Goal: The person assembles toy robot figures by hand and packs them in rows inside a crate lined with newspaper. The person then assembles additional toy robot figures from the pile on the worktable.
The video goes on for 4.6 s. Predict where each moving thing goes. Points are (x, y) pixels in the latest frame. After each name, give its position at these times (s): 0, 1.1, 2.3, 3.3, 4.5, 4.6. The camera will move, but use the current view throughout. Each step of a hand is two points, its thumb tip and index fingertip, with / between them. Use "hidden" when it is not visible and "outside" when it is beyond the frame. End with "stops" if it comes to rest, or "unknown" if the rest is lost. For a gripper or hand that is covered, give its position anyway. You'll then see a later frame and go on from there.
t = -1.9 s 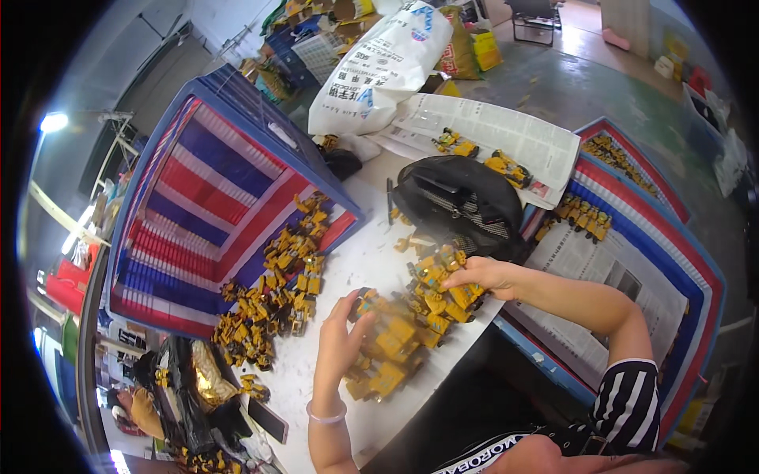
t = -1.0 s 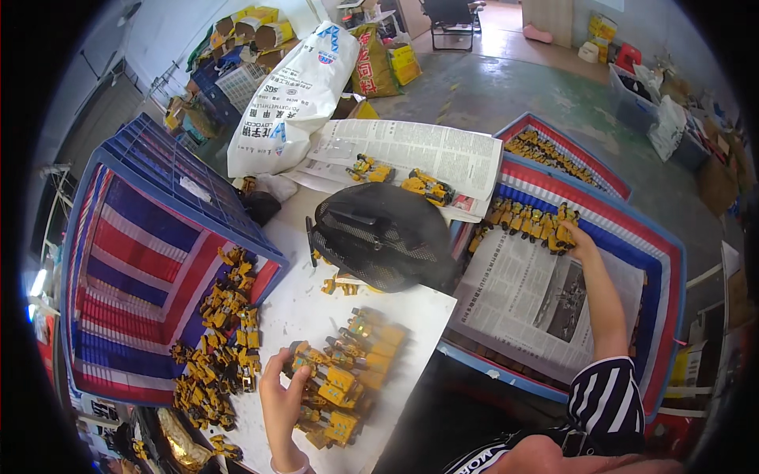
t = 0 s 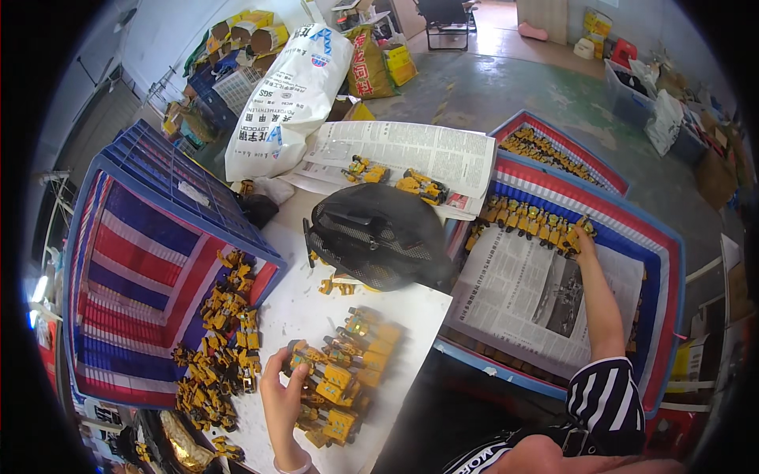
bunch of yellow toy robots: (565, 233) (557, 230) (605, 229) (593, 251) stops
bunch of yellow toy robots: (324, 374) (329, 369) (328, 387) (328, 397) (557, 291) (604, 268)
left hand: (304, 367)/(289, 353) (314, 363)/(299, 344) (281, 408)/(263, 393) (323, 404)/(307, 396) (410, 406)/(379, 349) (375, 395)/(351, 349)
right hand: (574, 225)/(574, 224) (568, 227)/(580, 216) (626, 244)/(627, 238) (337, 379)/(347, 359) (566, 302)/(554, 276) (607, 271)/(605, 260)

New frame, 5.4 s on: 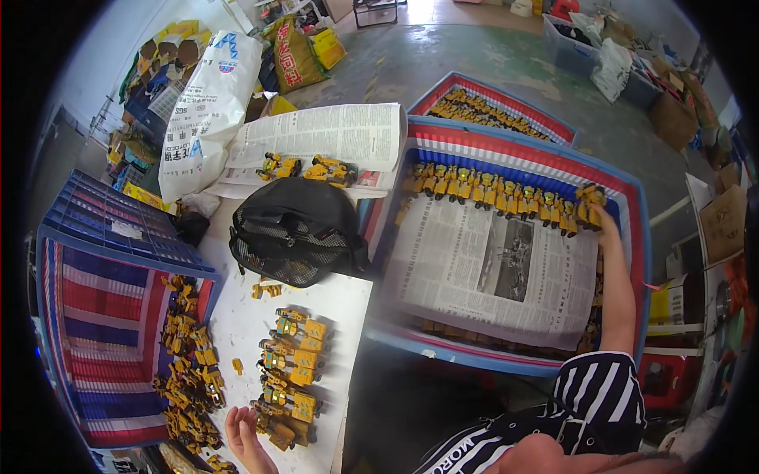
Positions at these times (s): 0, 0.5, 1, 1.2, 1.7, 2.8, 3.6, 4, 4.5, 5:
bunch of yellow toy robots: (296, 335) (296, 335) (296, 335) (296, 335) (296, 335) (295, 338) (281, 358) (401, 216) (412, 206) (420, 218)
bunch of yellow toy robots: (286, 409) (286, 409) (286, 409) (286, 409) (286, 409) (284, 419) (278, 419) (277, 419) (284, 428) (286, 429)
left hand: (239, 422)/(232, 408) (240, 436)/(233, 422) (243, 446)/(240, 435) (246, 449)/(243, 439) (283, 432)/(269, 424) (281, 414)/(273, 409) (278, 418)/(260, 412) (274, 430)/(266, 420) (270, 452)/(271, 437) (269, 454)/(270, 439)
right hand: (591, 203)/(587, 203) (593, 216)/(594, 212) (605, 222)/(606, 219) (599, 215)/(601, 210) (480, 203)/(467, 191) (305, 329)/(304, 287) (281, 369)/(277, 356) (420, 213)/(410, 205) (423, 199)/(421, 197) (438, 207)/(453, 202)

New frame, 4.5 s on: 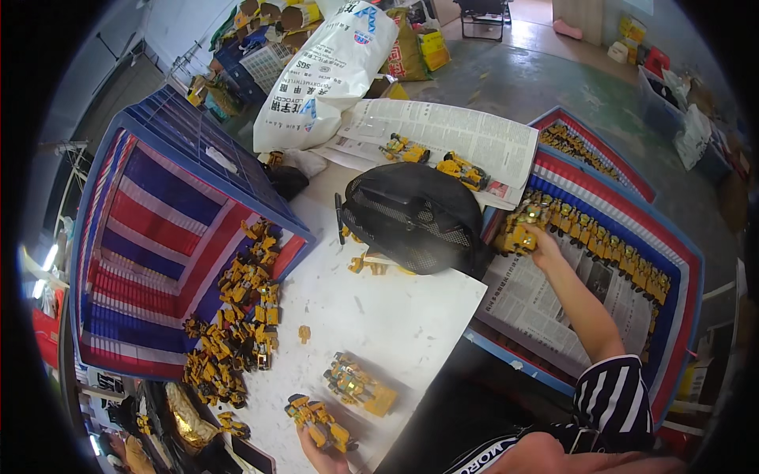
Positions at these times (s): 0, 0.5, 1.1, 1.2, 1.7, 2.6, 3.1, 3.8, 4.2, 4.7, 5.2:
bunch of yellow toy robots: (522, 225) (522, 239) (531, 248) (533, 253) (533, 253) (533, 253) (533, 253) (534, 244) stops
bunch of yellow toy robots: (334, 409) (335, 411) (331, 412) (329, 404) (329, 432) (599, 340) (609, 294) (619, 334) (607, 308) stops
left hand: (301, 428)/(306, 414) (300, 431)/(305, 416) (300, 431)/(296, 413) (306, 410)/(297, 391) (348, 396)/(325, 376) (523, 371)/(519, 334) (494, 432)/(539, 439) (480, 455)/(524, 459) (479, 438)/(525, 447) (490, 432)/(530, 441) (481, 427)/(526, 431)
right hand: (524, 222)/(520, 220) (534, 233)/(544, 232) (561, 251)/(565, 243) (571, 246)/(573, 238) (358, 372)/(354, 356) (619, 282)/(587, 272) (614, 281)/(602, 277) (553, 278)/(563, 239) (575, 285)/(599, 268) (580, 276)/(584, 267) (569, 269)/(570, 257)

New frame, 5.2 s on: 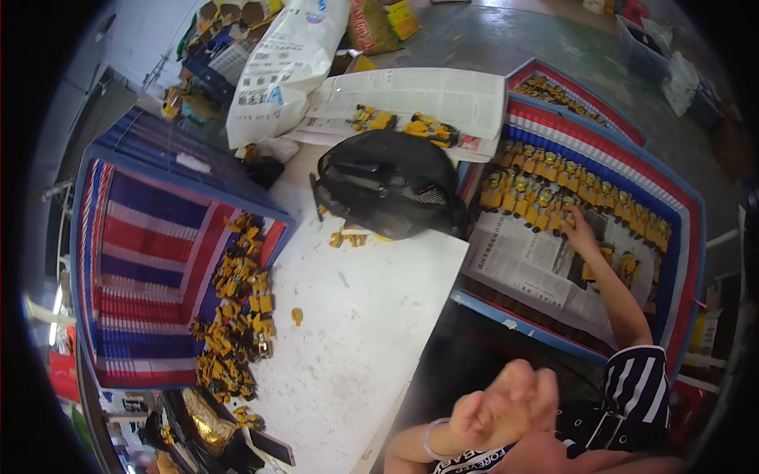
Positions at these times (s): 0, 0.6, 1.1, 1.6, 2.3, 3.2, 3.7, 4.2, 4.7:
bunch of yellow toy robots: (599, 254) (602, 257) (603, 245) (603, 242) (606, 240) (602, 239) (591, 233) (583, 231) (583, 232)
left hand: (463, 395)/(515, 398) (367, 367)/(381, 360) (365, 374)/(379, 368) (375, 369)/(389, 366) (374, 373)/(387, 367) (374, 376)/(386, 373) (404, 356)/(415, 352) (520, 204)/(518, 204) (533, 198)/(539, 199)
right hand: (561, 219)/(561, 207) (589, 251)/(584, 234) (599, 250)/(601, 225) (593, 232)/(605, 218) (635, 244)/(640, 232) (618, 252)/(637, 235) (613, 243)/(624, 232) (601, 247)/(616, 225) (595, 263)/(609, 232)

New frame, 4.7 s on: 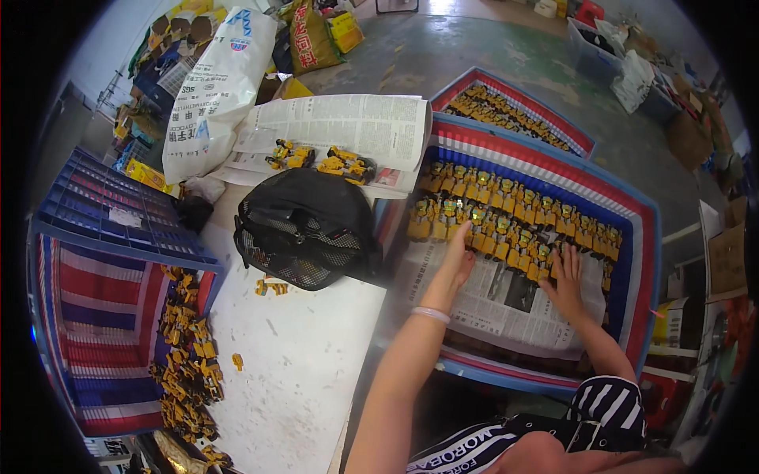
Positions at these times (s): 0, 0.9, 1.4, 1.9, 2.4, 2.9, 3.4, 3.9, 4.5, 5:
yellow toy robot figure: hidden hidden (190, 440) (190, 425) outside outside outside (295, 469) (287, 457) (296, 419)
left hand: (467, 222)/(475, 220) (451, 289)/(446, 262) (314, 444)/(300, 428) (199, 412)/(184, 410) (276, 473)/(262, 465) (319, 457)/(296, 438) (306, 460)/(287, 437) (294, 457)/(282, 444) (325, 447)/(309, 433) (326, 440)/(291, 424)
right hand: (540, 281)/(554, 249) (548, 270)/(549, 245) (521, 238)/(520, 212) (266, 354)/(247, 335) (280, 451)/(256, 424) (320, 441)/(299, 420) (310, 457)/(291, 432) (310, 441)/(286, 425) (293, 440)/(274, 419) (296, 398)/(279, 377)

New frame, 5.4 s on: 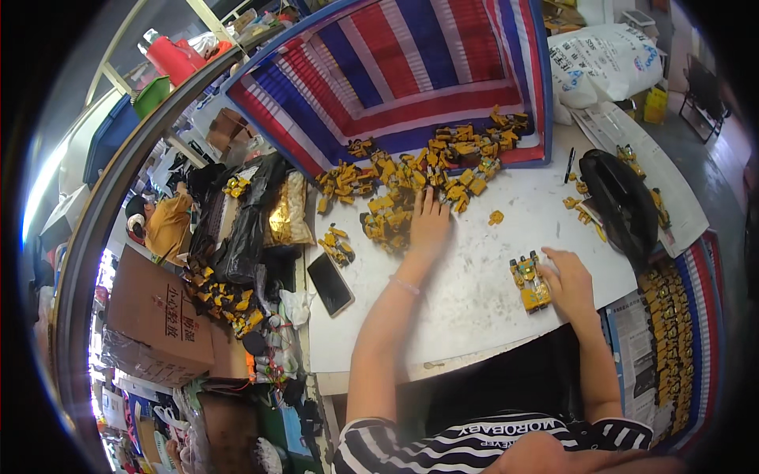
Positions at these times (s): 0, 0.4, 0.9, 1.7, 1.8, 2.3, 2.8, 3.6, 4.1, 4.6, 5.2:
yellow toy robot figure: (444, 196) (440, 197) (499, 282) (494, 305) (495, 303) (497, 297) (503, 294) (514, 311) (508, 307) (519, 318) (503, 305)
left hand: (445, 217)/(446, 205) (450, 219)/(439, 207) (476, 294)/(484, 279) (476, 284)/(485, 274) (475, 283)/(485, 273) (501, 311)/(481, 279) (503, 307)/(488, 285) (521, 331)/(495, 297) (511, 326)/(502, 288) (521, 330)/(504, 300) (501, 311)/(500, 294)
right hand: (544, 268)/(548, 252) (520, 282)/(518, 274) (518, 271)/(515, 241) (503, 305)/(503, 270) (502, 305)/(503, 271) (508, 292)/(508, 262) (512, 285)/(518, 257) (522, 301)/(530, 276) (528, 297)/(531, 274) (534, 307)/(544, 286) (516, 305)/(527, 264)

